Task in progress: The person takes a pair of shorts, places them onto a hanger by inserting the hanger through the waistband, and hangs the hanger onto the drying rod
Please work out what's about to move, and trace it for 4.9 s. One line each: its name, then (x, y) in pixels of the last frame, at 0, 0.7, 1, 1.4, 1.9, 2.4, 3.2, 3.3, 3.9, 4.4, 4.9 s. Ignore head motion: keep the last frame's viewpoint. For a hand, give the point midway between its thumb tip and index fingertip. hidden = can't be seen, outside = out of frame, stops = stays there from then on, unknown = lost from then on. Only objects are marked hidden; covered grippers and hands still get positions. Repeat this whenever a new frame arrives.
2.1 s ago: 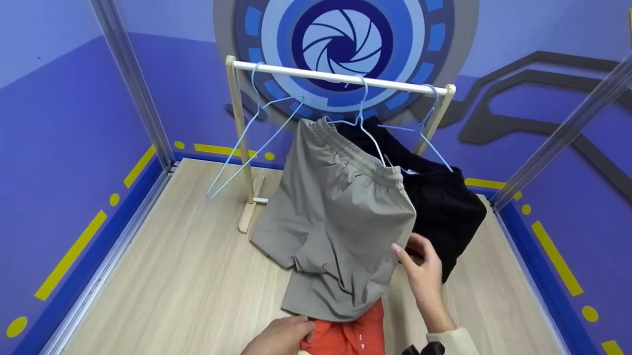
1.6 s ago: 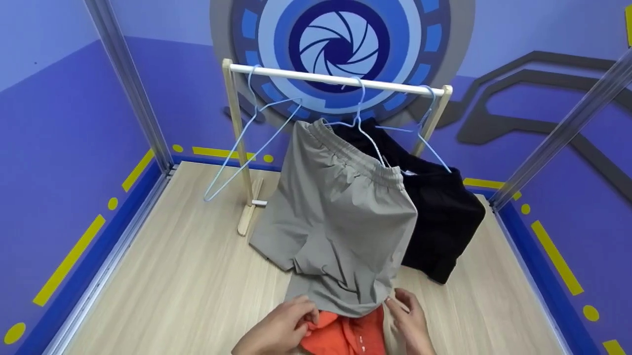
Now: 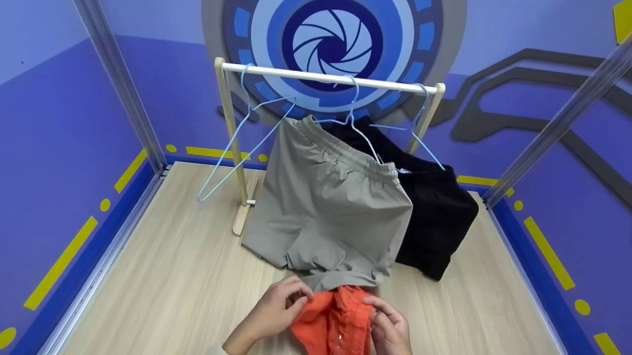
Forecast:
orange shorts: (338, 321) (332, 313) (335, 313) (325, 315) (318, 305) (318, 306) (343, 317) (343, 314) (334, 324) (328, 323) (323, 316)
left hand: (315, 303) (342, 307) (342, 305) (326, 278) (310, 262) (314, 273) (325, 323) (325, 323) (336, 301) (333, 297) (311, 279)
right hand: (370, 308) (353, 301) (356, 302) (361, 313) (354, 339) unknown

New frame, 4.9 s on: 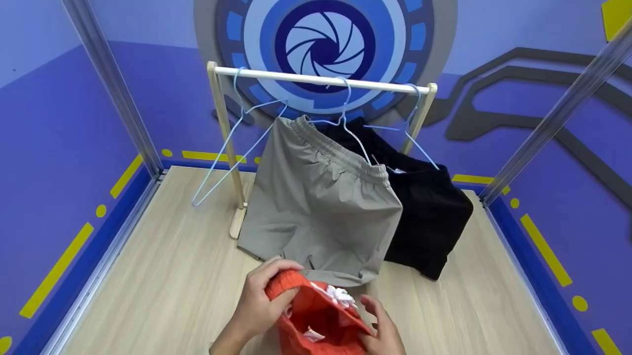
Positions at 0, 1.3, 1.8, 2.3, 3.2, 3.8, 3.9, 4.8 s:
orange shorts: (318, 318) (333, 302) (331, 307) (329, 314) (325, 315) stops
light blue wire hanger: (241, 137) (241, 137) (241, 137) (241, 137) (241, 137) (242, 136) (242, 135) (242, 122)
left hand: (304, 280) (276, 265) (279, 264) (285, 281) (249, 200) (228, 171) stops
right hand: (361, 316) (413, 264) (391, 269) (372, 278) (367, 285) stops

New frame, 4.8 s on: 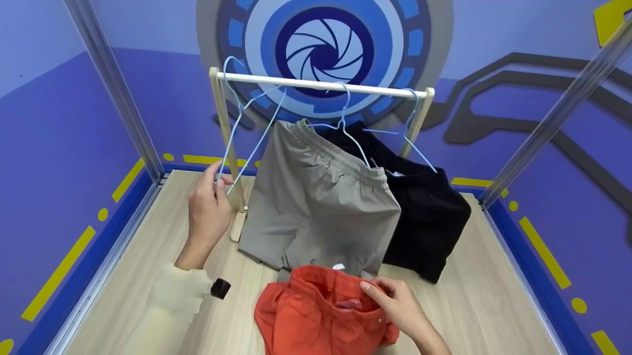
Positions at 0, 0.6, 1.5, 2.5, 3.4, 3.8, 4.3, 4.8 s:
light blue wire hanger: (244, 126) (243, 162) (255, 222) (287, 272) (316, 283) (328, 286) (336, 287) (339, 285)
left hand: (227, 176) (212, 211) (196, 254) (228, 273) (263, 280) (275, 285) (282, 287) (283, 285)
right hand: (367, 290) (370, 288) (380, 275) (375, 279) (367, 282) (363, 282) (361, 284) (355, 298)

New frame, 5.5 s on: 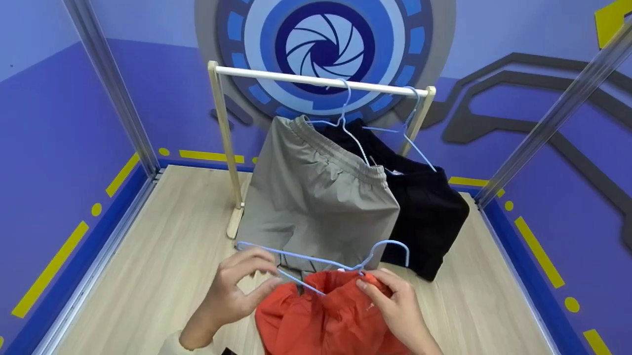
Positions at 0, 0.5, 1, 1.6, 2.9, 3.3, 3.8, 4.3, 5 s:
light blue wire hanger: (346, 270) (349, 264) (352, 266) (355, 270) (369, 271) (369, 274) (373, 280) (373, 279) (367, 284)
left hand: (285, 280) (313, 301) (319, 294) (313, 309) (290, 288) (284, 282) (280, 279) (281, 282) (283, 291)
right hand: (361, 284) (363, 279) (363, 280) (368, 284) (380, 285) (381, 290) (387, 296) (385, 295) (380, 295)

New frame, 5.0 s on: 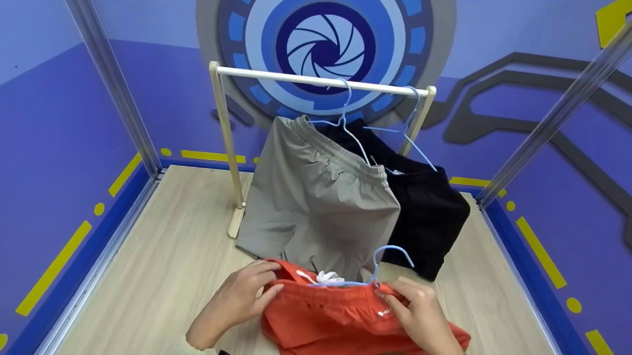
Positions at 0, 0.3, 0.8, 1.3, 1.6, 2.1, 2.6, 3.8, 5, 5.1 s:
orange shorts: (334, 319) (336, 322) (338, 325) (338, 325) (335, 322) (333, 311) (330, 316) (326, 316) (324, 311) (322, 309)
light blue wire hanger: (367, 283) (362, 285) (361, 283) (356, 282) (350, 275) (336, 262) (324, 273) (322, 269) (338, 256) (335, 252)
left hand: (283, 290) (290, 295) (301, 296) (301, 292) (293, 286) (281, 277) (290, 287) (286, 280) (248, 302) (243, 299)
right hand: (380, 295) (374, 296) (371, 295) (376, 294) (386, 292) (401, 291) (401, 295) (393, 291) (410, 277) (410, 273)

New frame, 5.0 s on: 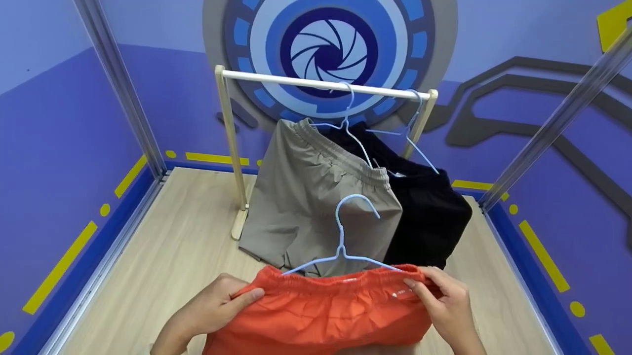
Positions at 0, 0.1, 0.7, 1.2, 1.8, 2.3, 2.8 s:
orange shorts: (326, 312) (324, 309) (260, 263) (232, 217) (245, 179) (264, 182) (264, 184)
light blue wire hanger: (341, 256) (337, 253) (256, 192) (215, 152) (237, 117) (262, 123) (261, 123)
left hand: (251, 302) (247, 299) (187, 275) (183, 249) (221, 197) (249, 193) (256, 197)
right hand: (411, 279) (412, 274) (426, 267) (423, 272) (417, 279) (415, 285) (409, 288)

